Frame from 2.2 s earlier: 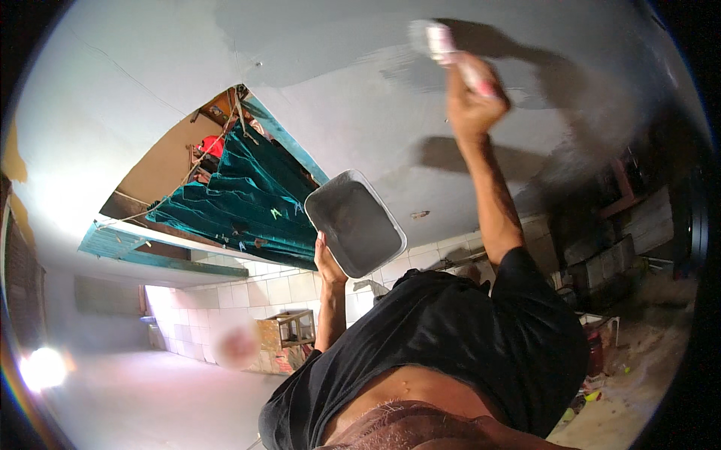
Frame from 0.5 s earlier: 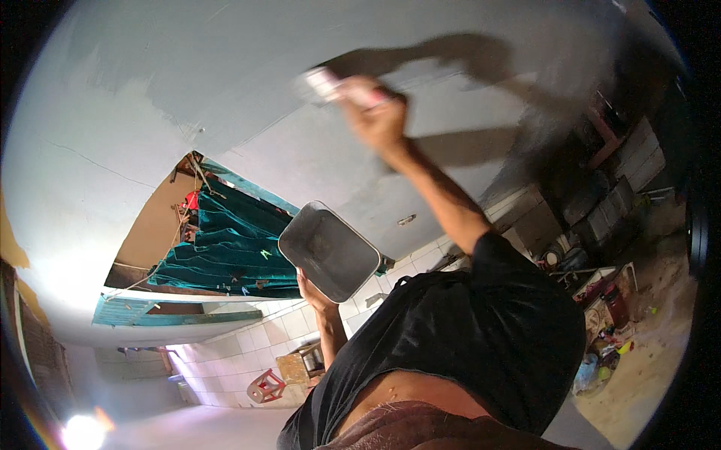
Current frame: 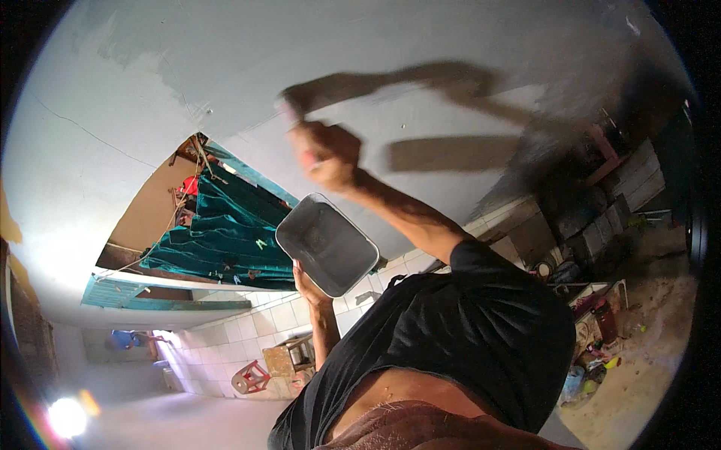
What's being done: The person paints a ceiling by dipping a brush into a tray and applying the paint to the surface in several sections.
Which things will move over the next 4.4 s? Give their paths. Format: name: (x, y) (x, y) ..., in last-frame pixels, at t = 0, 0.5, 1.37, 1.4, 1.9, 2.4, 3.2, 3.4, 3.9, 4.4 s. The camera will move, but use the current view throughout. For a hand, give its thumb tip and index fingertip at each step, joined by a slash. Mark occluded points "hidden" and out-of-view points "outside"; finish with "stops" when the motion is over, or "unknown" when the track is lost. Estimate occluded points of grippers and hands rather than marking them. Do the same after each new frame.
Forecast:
pink and white paintbrush: (300, 126) (367, 91) (422, 193) (424, 192) (454, 153) (482, 139) (447, 149) (455, 146) (463, 148) (474, 150)
rectangular plastic paint tray: (327, 245) (330, 245) (400, 210) (403, 209) (443, 188) (452, 186) (436, 197) (428, 199) (433, 200) (440, 200)
right hand: (299, 149)/(299, 143) (369, 100)/(370, 94) (425, 203)/(425, 187) (427, 203)/(428, 187) (457, 164)/(460, 152) (484, 146)/(488, 137) (449, 151)/(452, 143) (456, 152)/(460, 144) (464, 153)/(467, 146) (474, 159)/(478, 149)

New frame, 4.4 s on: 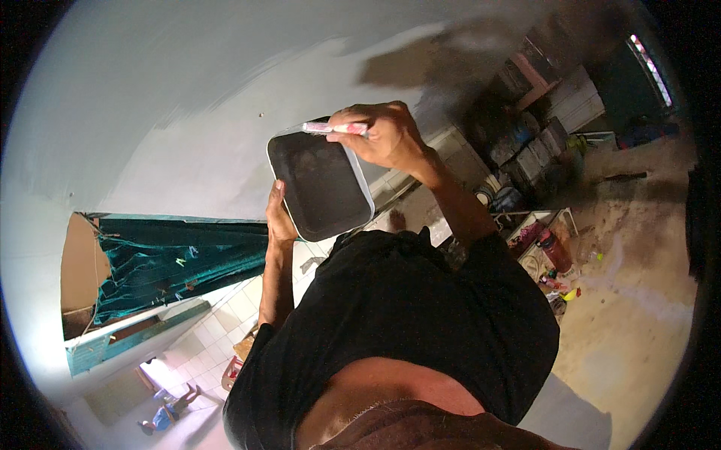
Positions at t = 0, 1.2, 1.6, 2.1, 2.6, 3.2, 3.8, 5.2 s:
pink and white paintbrush: (332, 128) (417, 57) (472, 43) (412, 58) (386, 75) (468, 46) (427, 51) (348, 121)
rectangular plastic paint tray: (320, 182) (302, 162) (287, 167) (269, 175) (269, 177) (277, 178) (285, 193) (346, 161)
left hand: (278, 180)/(297, 167) (261, 173)/(280, 155) (239, 188)/(257, 166) (227, 190)/(237, 167) (227, 193)/(242, 171) (232, 197)/(246, 173) (242, 226)/(251, 201) (307, 159)/(318, 148)
right hand: (335, 139)/(337, 126) (424, 62)/(423, 58) (474, 47)/(477, 46) (410, 63)/(410, 60) (382, 80)/(382, 75) (467, 47)/(470, 45) (428, 57)/(431, 51) (354, 127)/(350, 115)

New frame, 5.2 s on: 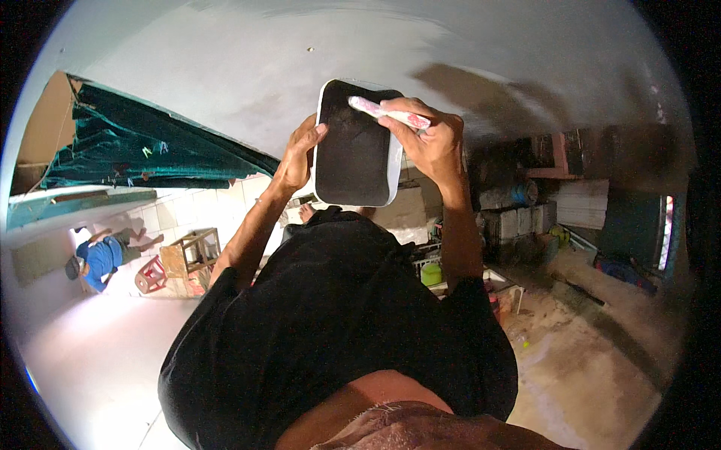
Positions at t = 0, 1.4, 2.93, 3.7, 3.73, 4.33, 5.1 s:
pink and white paintbrush: (385, 112) (408, 139) (528, 118) (507, 111) (517, 118) (429, 86) (408, 93)
rectangular plastic paint tray: (357, 144) (379, 144) (314, 115) (282, 107) (284, 104) (285, 103) (293, 98)
left hand: (322, 122)/(338, 115) (350, 122)/(373, 125) (262, 106)/(288, 95) (231, 115)/(248, 94) (231, 113)/(250, 93) (225, 110)/(252, 86) (257, 112)/(264, 81)
right hand: (388, 122)/(391, 109) (400, 140)/(408, 139) (524, 120)/(525, 121) (506, 117)/(507, 110) (511, 119)/(513, 114) (434, 99)/(433, 93) (401, 101)/(412, 89)

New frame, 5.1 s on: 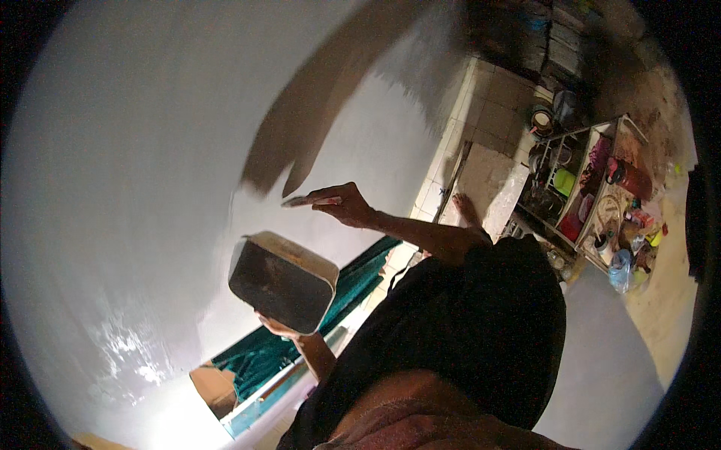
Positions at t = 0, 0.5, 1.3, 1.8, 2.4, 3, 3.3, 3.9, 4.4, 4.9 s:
pink and white paintbrush: (310, 201) (342, 111) (394, 34) (312, 179) (346, 131) (280, 290) (300, 295) (281, 284) (290, 272) (290, 280)
rectangular plastic paint tray: (283, 282) (287, 302) (280, 293) (294, 291) (317, 291) (315, 282) (314, 285) (329, 278) (341, 267) (339, 265)
left hand: (274, 315)/(262, 295) (284, 338)/(262, 326) (276, 322)/(253, 309) (269, 321)/(269, 301) (295, 323)/(296, 303) (292, 300)/(300, 278) (292, 298)/(300, 281) (303, 291)/(313, 271) (309, 282)/(317, 262) (310, 284)/(320, 262)
right hand: (315, 209)/(307, 197) (340, 121)/(337, 113) (392, 40)/(394, 40) (324, 175)/(320, 170) (354, 131)/(351, 130) (284, 288)/(275, 284) (303, 295)/(297, 292) (289, 288)/(279, 281) (289, 275)/(290, 265) (291, 282)/(289, 276)

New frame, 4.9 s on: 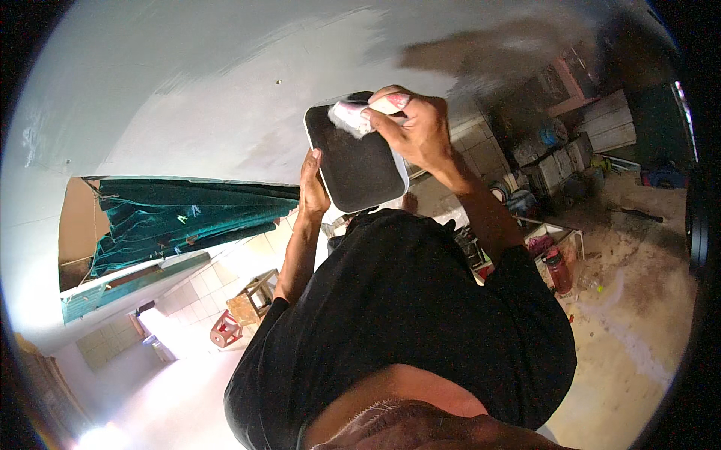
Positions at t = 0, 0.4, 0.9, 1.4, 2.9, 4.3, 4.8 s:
pink and white paintbrush: (366, 112) (352, 95) (333, 53) (278, 94) (351, 50) (439, 31) (331, 124)
rectangular plastic paint tray: (356, 154) (330, 156) (253, 194) (230, 220) (224, 224) (237, 211) (300, 159)
left hand: (313, 151)/(331, 140) (286, 159)/(304, 146) (218, 213)/(229, 189) (201, 238)/(208, 213) (194, 247)/(201, 221) (205, 230)/(217, 205) (258, 169)/(278, 151)
right hand: (365, 115)/(370, 108) (364, 95)/(364, 86) (339, 61)/(344, 51) (291, 102)/(289, 93) (354, 67)/(354, 56) (439, 37)/(444, 35) (342, 124)/(343, 111)

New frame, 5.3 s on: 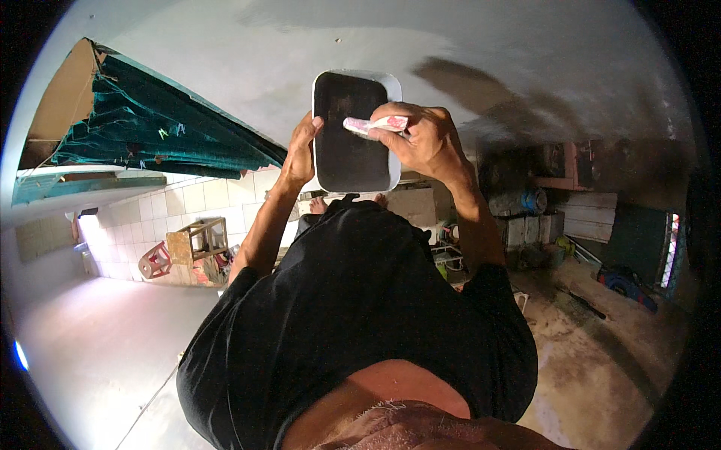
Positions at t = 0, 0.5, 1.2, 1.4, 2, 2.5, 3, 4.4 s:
pink and white paintbrush: (373, 126) (388, 95) (388, 100) (398, 97) (429, 103) (411, 94) (360, 98) (353, 56)
rectangular plastic paint tray: (356, 133) (350, 129) (349, 127) (351, 128) (372, 123) (370, 130) (345, 128) (213, 148)
left hand: (317, 118)/(335, 109) (312, 119)/(332, 117) (316, 105)/(338, 107) (318, 110)/(342, 108) (335, 101)/(352, 102) (336, 110)/(355, 109) (305, 108)/(329, 104) (174, 152)/(192, 132)
right hand: (372, 133)/(380, 120) (391, 111)/(386, 84) (387, 107)/(392, 96) (396, 108)/(401, 90) (435, 112)/(442, 101) (410, 105)/(419, 90) (359, 101)/(367, 93) (358, 67)/(365, 60)

